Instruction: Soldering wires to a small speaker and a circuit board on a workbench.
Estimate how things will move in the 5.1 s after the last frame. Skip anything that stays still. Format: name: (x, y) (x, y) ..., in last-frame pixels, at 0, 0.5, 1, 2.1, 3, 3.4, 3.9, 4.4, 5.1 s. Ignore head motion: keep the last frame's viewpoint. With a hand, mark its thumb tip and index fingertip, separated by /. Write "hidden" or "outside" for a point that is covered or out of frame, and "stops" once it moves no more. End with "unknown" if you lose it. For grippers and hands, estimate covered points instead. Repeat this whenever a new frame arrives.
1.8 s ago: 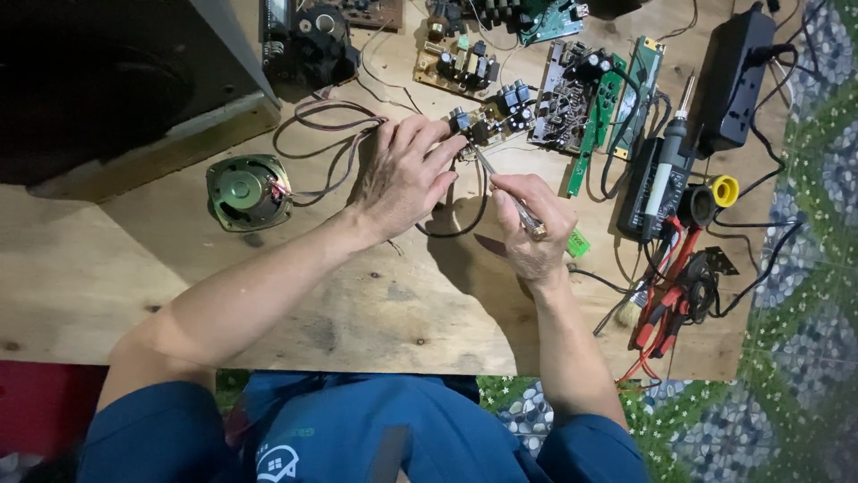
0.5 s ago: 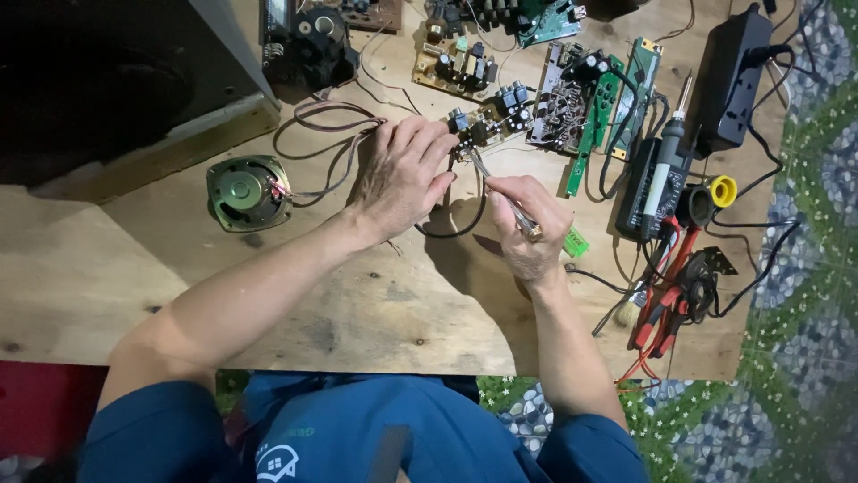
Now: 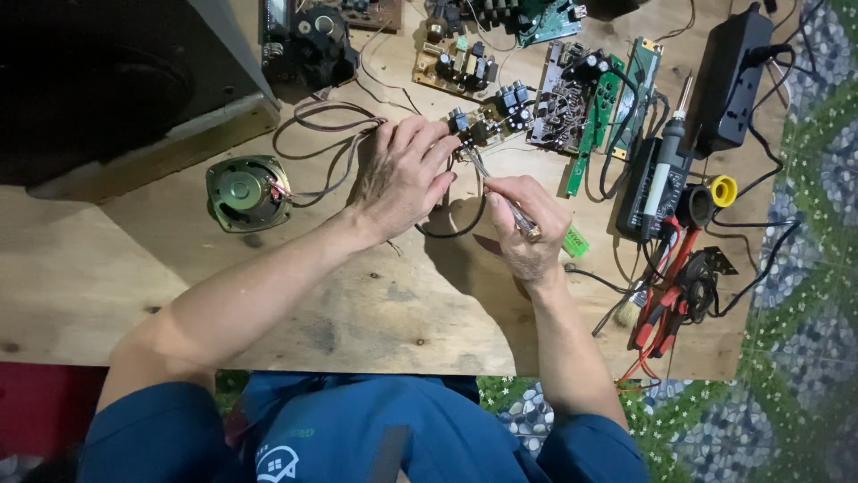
right hand: (489, 191)/(483, 182) (492, 190)/(487, 180) (494, 188)/(487, 179) (495, 188)/(488, 179) (500, 185)/(494, 174) (502, 183)/(495, 172) (512, 185)/(503, 177) (509, 183)/(502, 175) (493, 188)/(487, 180)

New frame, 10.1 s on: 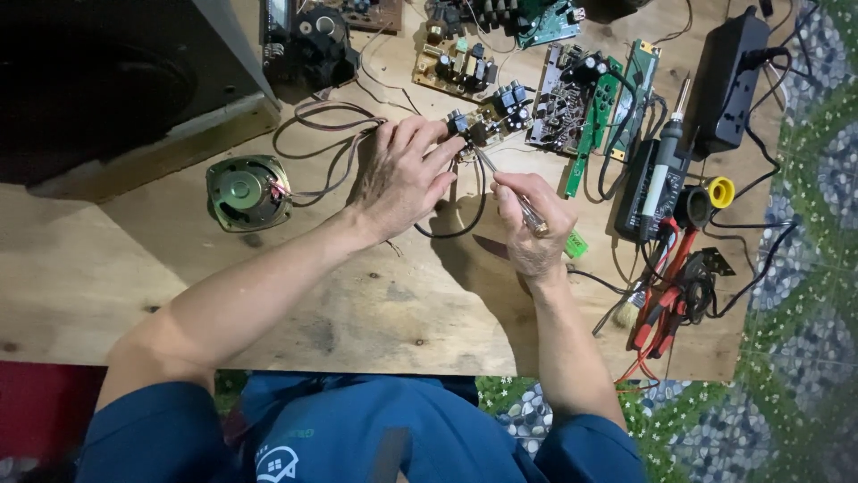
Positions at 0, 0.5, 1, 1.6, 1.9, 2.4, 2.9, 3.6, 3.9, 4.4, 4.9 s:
right hand: (501, 183)/(495, 175) (506, 185)/(499, 177) (500, 184)/(495, 175) (504, 182)/(497, 174) (509, 184)/(501, 178) (498, 187)/(491, 178) (488, 189)/(483, 179) (500, 187)/(494, 176) (498, 185)/(492, 177) (487, 190)/(483, 180) (488, 196)/(485, 187)

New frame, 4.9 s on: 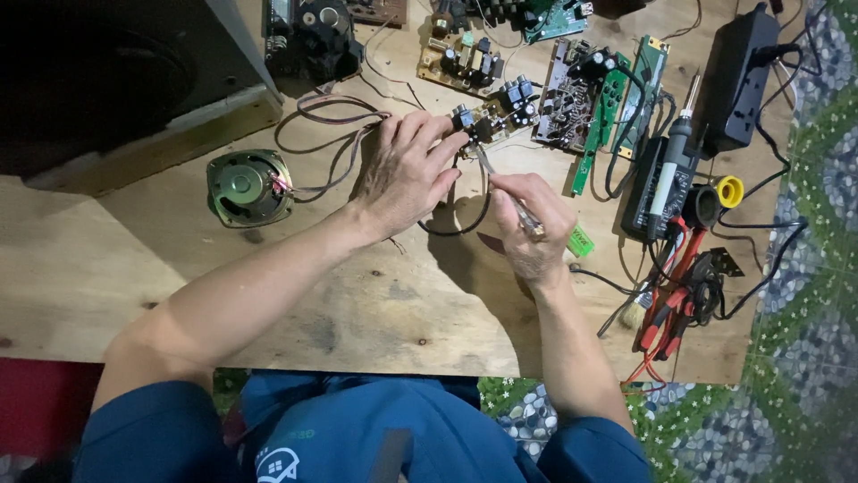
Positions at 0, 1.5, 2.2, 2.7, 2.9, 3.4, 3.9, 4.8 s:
right hand: (494, 192)/(490, 183) (498, 187)/(491, 178) (504, 184)/(498, 175) (513, 183)/(505, 174) (507, 181)/(501, 175) (501, 184)/(495, 179) stops

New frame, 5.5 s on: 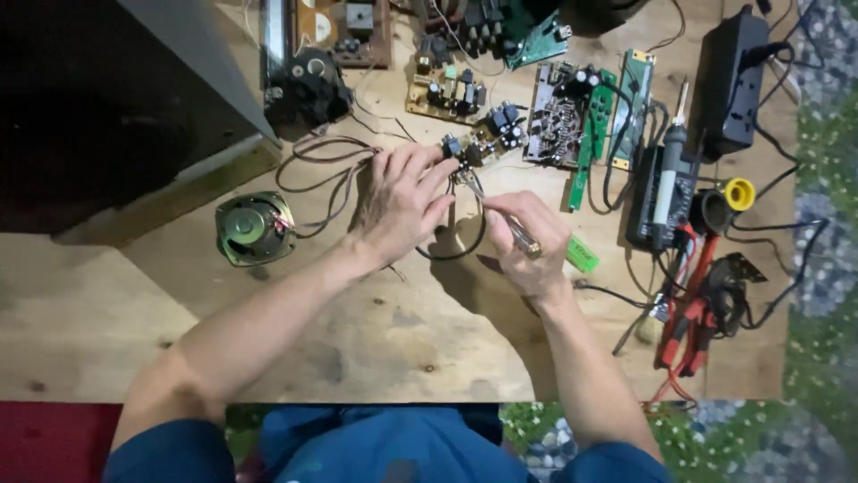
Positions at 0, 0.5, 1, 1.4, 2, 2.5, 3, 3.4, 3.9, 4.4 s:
clear-handled screwdriver: (501, 215) (509, 214) (508, 213) (506, 213) (508, 214) (506, 209) (513, 206) (514, 207) stops
right hand: (485, 209)/(481, 202) (495, 207)/(495, 202) (497, 205)/(499, 202) (495, 201)/(495, 199) (497, 202)/(497, 198) (493, 203)/(493, 197) (498, 209)/(499, 198) (497, 215)/(497, 199) (503, 207)/(504, 195) (510, 197)/(511, 188)

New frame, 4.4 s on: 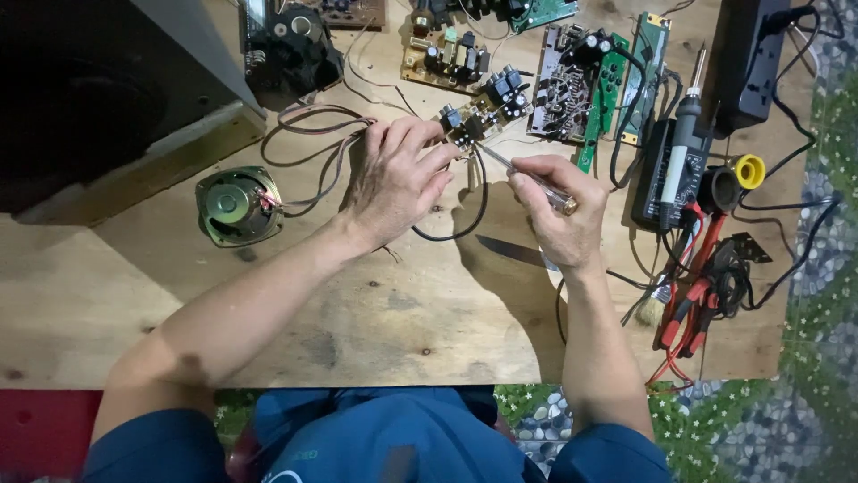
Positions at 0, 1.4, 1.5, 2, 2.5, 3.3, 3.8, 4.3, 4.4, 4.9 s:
clear-handled screwdriver: (526, 177) (504, 191) (503, 191) (505, 188) (512, 187) (504, 190) (502, 191) (502, 191) (501, 191) (510, 191)
right hand: (515, 172)/(516, 161) (487, 189)/(493, 179) (487, 189)/(493, 179) (491, 187)/(494, 175) (500, 184)/(501, 174) (493, 187)/(494, 179) (489, 191)/(491, 182) (491, 188)/(493, 182) stops

